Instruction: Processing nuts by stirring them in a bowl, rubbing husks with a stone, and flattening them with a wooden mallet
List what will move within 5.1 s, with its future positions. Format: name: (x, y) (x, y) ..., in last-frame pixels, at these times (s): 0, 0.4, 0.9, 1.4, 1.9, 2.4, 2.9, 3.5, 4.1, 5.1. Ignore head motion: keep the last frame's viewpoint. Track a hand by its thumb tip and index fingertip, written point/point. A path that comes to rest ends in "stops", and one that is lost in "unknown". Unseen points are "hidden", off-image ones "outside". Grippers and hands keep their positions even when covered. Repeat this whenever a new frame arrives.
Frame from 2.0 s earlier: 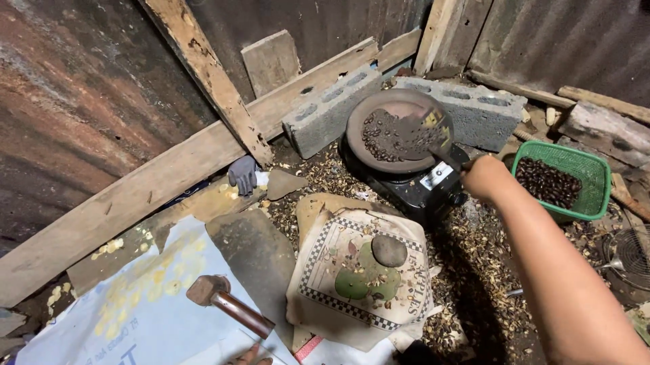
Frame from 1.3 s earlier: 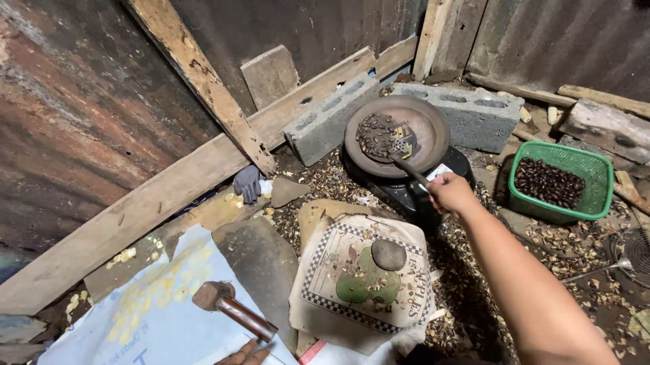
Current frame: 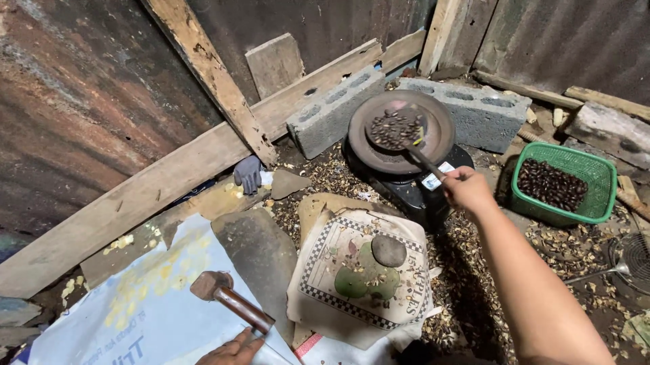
slotted metal spatula with wooden handle: (404, 140) (422, 145) (398, 148) (399, 149) (396, 150) (396, 150) (396, 150) (396, 147) (435, 120) (580, 175)
long-handled wire strainer: (628, 266) (628, 266) (628, 266) (628, 266) (628, 266) (628, 266) outside (366, 85) (366, 134) (379, 147)
batch of dark roasted nuts: (394, 130) (412, 139) (386, 139) (389, 138) (389, 137) (389, 137) (389, 137) (389, 135) (428, 105) (383, 140)
left hand: (251, 364)/(262, 344) outside/(260, 346) (245, 363)/(257, 346) (244, 352)/(255, 341) (237, 357)/(249, 347) outside/(258, 335) (319, 314)/(325, 296) (347, 225)/(358, 224) (346, 205)/(345, 217) (339, 238)/(332, 223)
right hand: (443, 180)/(444, 184) (465, 183)/(466, 188) (445, 184)/(447, 187) (447, 185)/(450, 187) (509, 218)/(511, 221) (556, 284)/(565, 300) (578, 238)/(592, 238) (424, 177)/(434, 179) (461, 176)/(459, 168) (549, 228)/(574, 224)

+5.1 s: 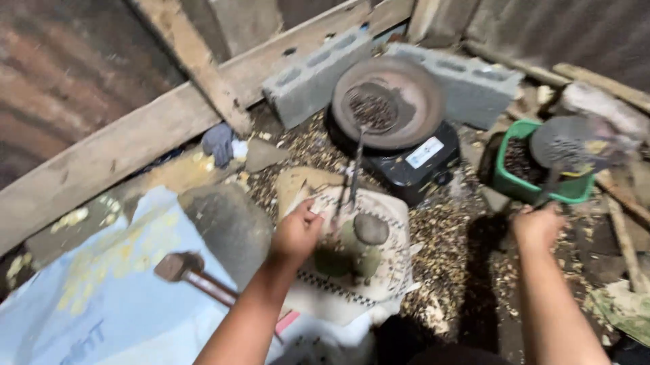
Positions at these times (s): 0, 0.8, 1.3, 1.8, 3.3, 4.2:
round grey stone: (371, 229) (381, 233) (387, 236) (367, 263) (367, 263) (357, 248)
apple-print cloth with checkered border: (345, 253) (415, 245) (352, 257) (338, 257) stops
left hand: (320, 219)/(313, 202) (444, 263)/(439, 238) (308, 237)/(306, 223) (331, 258)/(330, 251) (305, 232)/(308, 217) (331, 217)/(330, 229)
right hand: (529, 209)/(553, 205) (447, 210)/(453, 202) (385, 250)/(381, 224) (355, 180)/(347, 183) (370, 109)/(389, 108) (341, 265)/(338, 237)

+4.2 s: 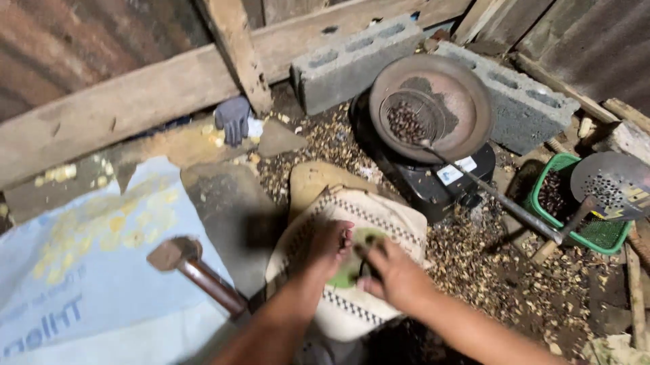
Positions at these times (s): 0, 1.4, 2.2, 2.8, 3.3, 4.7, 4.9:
round grey stone: (372, 260) (374, 247) (363, 239) (351, 244) (359, 248) (350, 237) (350, 241)
small handful of nuts: (346, 239) (349, 257) (343, 252) (341, 251) (340, 251) (350, 268) (350, 268)
left hand: (350, 223)/(347, 234) (342, 260)/(340, 252) (333, 255)/(335, 245) (325, 261)/(326, 250) (342, 254)/(337, 247) (340, 276)/(315, 244) (342, 278)/(314, 242)
right hand: (359, 281)/(360, 249) (369, 261)/(372, 238) (358, 250)/(359, 230) (351, 262)/(349, 236) (358, 265)/(354, 241) (352, 253)/(352, 231) (351, 259)/(351, 235)

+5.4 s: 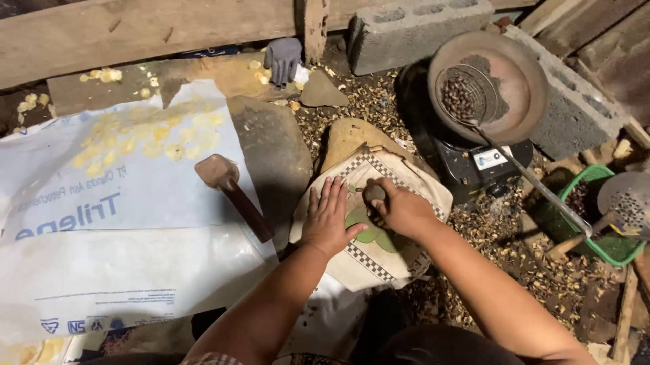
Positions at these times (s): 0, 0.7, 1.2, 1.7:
round grey stone: (374, 194) (378, 167) stops
left hand: (367, 229)/(345, 186) (366, 229)/(344, 186) (373, 216)/(373, 209) (369, 220)/(373, 213)
right hand: (378, 204)/(379, 185) (385, 192)/(375, 168) (388, 229)/(393, 218) (393, 217)/(393, 211)

